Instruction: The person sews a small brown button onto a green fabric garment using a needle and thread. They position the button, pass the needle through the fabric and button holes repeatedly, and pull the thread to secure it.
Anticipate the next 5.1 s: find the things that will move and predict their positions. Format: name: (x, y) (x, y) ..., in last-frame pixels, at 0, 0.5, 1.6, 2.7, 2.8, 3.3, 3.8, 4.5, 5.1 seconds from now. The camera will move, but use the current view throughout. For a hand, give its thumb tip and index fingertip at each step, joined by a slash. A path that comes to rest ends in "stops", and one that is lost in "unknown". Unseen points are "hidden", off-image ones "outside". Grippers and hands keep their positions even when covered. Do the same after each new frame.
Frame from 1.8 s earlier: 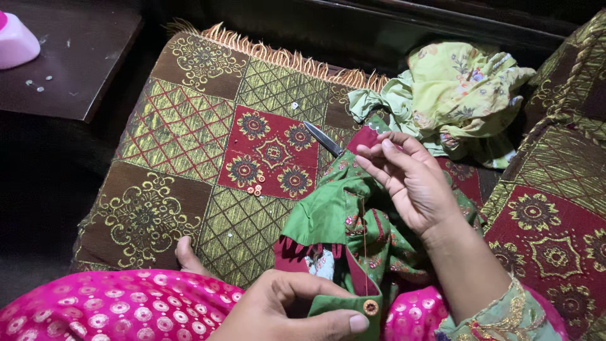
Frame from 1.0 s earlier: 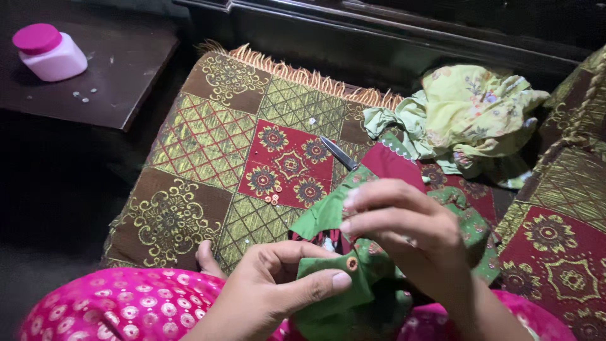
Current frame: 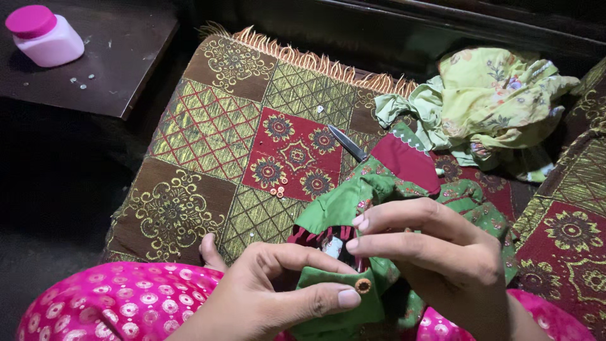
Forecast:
green garment with maroon trim: (393, 237) (389, 239) (386, 216) (374, 238) (379, 239) (385, 240) (389, 238) (379, 242) (372, 216)
small brown button: (363, 285) (361, 287) (358, 281) (337, 240) (341, 244) (358, 270) (360, 273) (341, 242) (348, 246)
sewing needle with thread: (359, 258) (356, 267) (352, 272) (432, 195) (417, 187) (415, 151) (416, 139) (354, 227) (355, 236)
left hand: (340, 298)/(350, 283) (338, 295)/(350, 280) (339, 286)/(354, 272) (330, 245)/(337, 246) (333, 249)/(339, 250) (350, 275)/(359, 271) (350, 283)/(358, 278) (327, 251)/(341, 239) (333, 259)/(347, 243)
right hand: (381, 247)/(362, 243) (380, 257)/(360, 254) (374, 277)/(358, 255) (447, 196)/(451, 186) (427, 192)/(435, 183) (414, 155)/(422, 150) (412, 141)/(419, 133) (396, 232)/(361, 217) (376, 260)/(364, 226)

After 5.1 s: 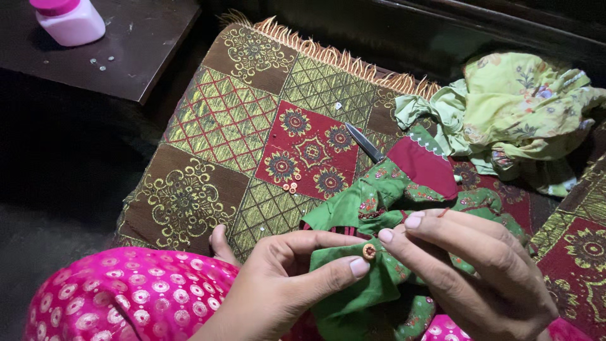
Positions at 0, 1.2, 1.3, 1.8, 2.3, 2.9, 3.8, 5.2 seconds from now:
green garment with maroon trim: (398, 223) (391, 227) (390, 227) (391, 228) (389, 228) (388, 227) (387, 229) (382, 240)
sewing needle with thread: (381, 242) (375, 250) (375, 250) (373, 254) (372, 254) (367, 258) (377, 256) hidden
left hand: (354, 264)/(368, 248) (350, 269)/(362, 248) (349, 270)/(361, 249) (352, 273)/(362, 250) (350, 274)/(360, 252) (344, 273)/(354, 246) (344, 273)/(343, 254) (339, 267)/(355, 249)
right hand: (401, 269)/(392, 233) (403, 269)/(388, 244) (402, 270)/(389, 245) (397, 271)/(384, 250) (400, 277)/(386, 251) (386, 274)/(394, 244) (405, 259)/(414, 250) (389, 261)/(384, 217)

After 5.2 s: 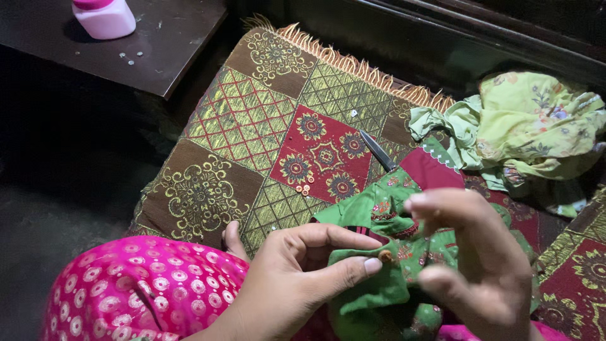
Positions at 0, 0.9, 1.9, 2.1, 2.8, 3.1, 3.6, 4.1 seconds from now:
green garment with maroon trim: (407, 242) (417, 218) (406, 247) (411, 248) (418, 250) stops
small brown button: (386, 257) (397, 280) (392, 271) (395, 271) (395, 276) (398, 279) (399, 279) (401, 284)
sewing needle with thread: hidden (382, 256) (411, 205) (413, 196) (429, 170) (429, 169) (426, 170) (418, 174)
left hand: (364, 264)/(378, 248) (373, 287)/(382, 270) (379, 273)/(390, 261) (382, 273)/(392, 260) (385, 281)/(398, 265) (385, 284)/(400, 268) (385, 287)/(398, 269) (387, 294)/(401, 272)
right hand: (415, 262)/(411, 219) (393, 256)/(389, 271) (426, 186)/(410, 190) (437, 181)/(426, 185) (452, 168)/(442, 173) (449, 167)/(438, 170) (442, 168)/(431, 172) (434, 169)/(424, 174)

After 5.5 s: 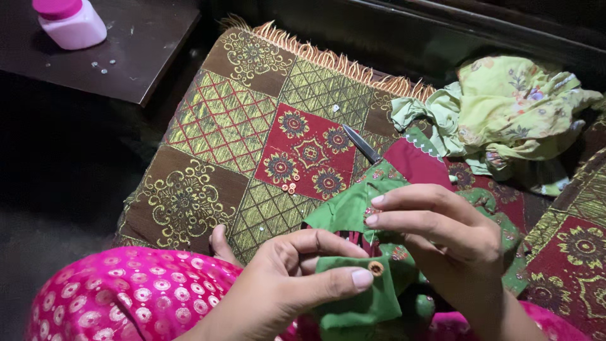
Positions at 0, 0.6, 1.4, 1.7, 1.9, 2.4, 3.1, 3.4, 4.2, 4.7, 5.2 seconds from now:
green garment with maroon trim: (396, 246) (390, 253) (383, 256) (384, 257) (385, 261) (385, 261) (368, 226) (367, 226) (382, 226) (392, 232) (397, 235)
small brown button: (376, 268) (371, 268) (370, 265) (370, 267) (372, 269) (372, 270) (379, 280) (377, 281) (366, 254) hidden hidden
sewing needle with thread: (371, 237) (365, 251) (365, 251) (366, 252) hidden hidden hidden hidden hidden (426, 223) (461, 172)
left hand: (356, 273)/(363, 263) (349, 272)/(359, 259) (348, 267)/(358, 260) (351, 269)/(362, 258) (350, 274)/(362, 256) (356, 271)/(373, 258) (357, 285)/(377, 265) (358, 284)/(379, 263) (354, 276)/(354, 252) (340, 330)/(353, 308) (352, 313)/(358, 290)
right hand: (395, 229)/(377, 216) (384, 250)/(370, 235) (382, 257)/(369, 242) (385, 255)/(371, 244) (389, 258)/(374, 246) (392, 256)/(378, 243) (403, 274)/(385, 260) (402, 274)/(380, 256) (410, 236)/(403, 223) (480, 246)/(448, 221) (476, 175)/(474, 166)

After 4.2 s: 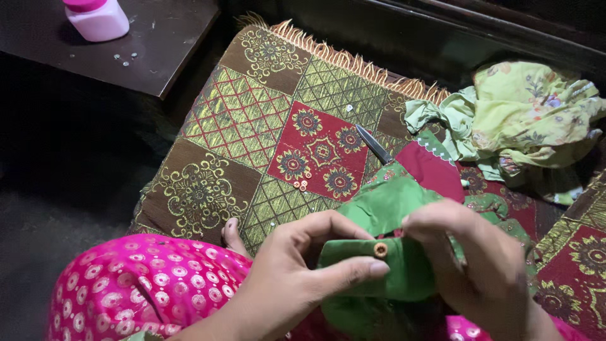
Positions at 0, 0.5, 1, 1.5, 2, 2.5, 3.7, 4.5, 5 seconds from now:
green garment with maroon trim: (398, 223) (410, 228) (415, 231) (405, 232) (404, 230) (406, 230) (387, 226) (401, 251) (394, 250)
small brown button: (381, 249) hidden hidden hidden hidden hidden (388, 284) (378, 249) (370, 237)
sewing needle with thread: hidden (442, 221) (478, 173) (415, 252) (397, 271) (399, 275) (389, 264) hidden hidden
left hand: (369, 271)/(369, 247) (357, 320)/(370, 299) (367, 305)/(375, 283) (359, 302)/(370, 279) (359, 300)/(370, 282) (359, 300)/(367, 281) (368, 289)/(384, 270) (367, 252)/(377, 244) (357, 243)/(367, 240)
right hand: (424, 235)/(418, 221) (496, 246)/(465, 220) (494, 177)/(492, 167) (431, 267)/(424, 235) (424, 297)/(407, 256) (426, 307)/(414, 262) (403, 265)/(394, 249) (410, 255)/(398, 234) (406, 239)/(389, 220)

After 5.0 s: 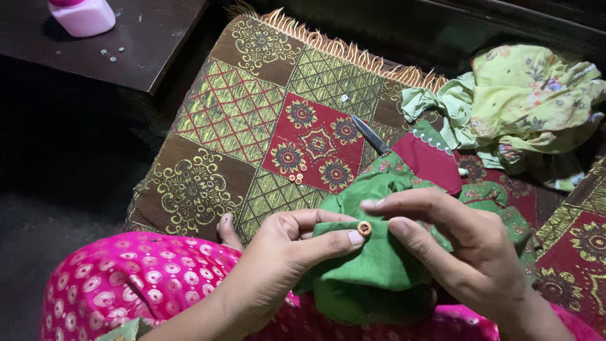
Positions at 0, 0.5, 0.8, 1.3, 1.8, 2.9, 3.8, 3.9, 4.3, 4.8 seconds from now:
green garment with maroon trim: (388, 242) (383, 252) (380, 256) (400, 240) (403, 242) (397, 238) (399, 223) stops
small brown button: (365, 228) (363, 227) (362, 226) (361, 225) (365, 231) (359, 222) (371, 233) (371, 233) (371, 235) (373, 240)
sewing needle with thread: hidden (365, 226) (389, 209) (429, 181) (452, 160) (399, 189) (378, 244) (378, 245) stops
left hand: (350, 235)/(362, 232) (351, 235)/(361, 227) (349, 232)/(360, 228) (348, 227)/(358, 228) (353, 233)/(365, 233) (347, 228)/(359, 225) (358, 239)/(367, 232) (358, 239)/(367, 233) (359, 239)/(368, 233) (360, 248)/(366, 237)
right hand: (400, 230)/(383, 211) (378, 241)/(374, 219) (371, 246)/(368, 225) (442, 187)/(436, 173) (456, 162)/(457, 158) (418, 204)/(404, 187) (398, 259)/(395, 252) (398, 260)/(395, 252) (394, 259)/(395, 255) (394, 261)/(392, 256)

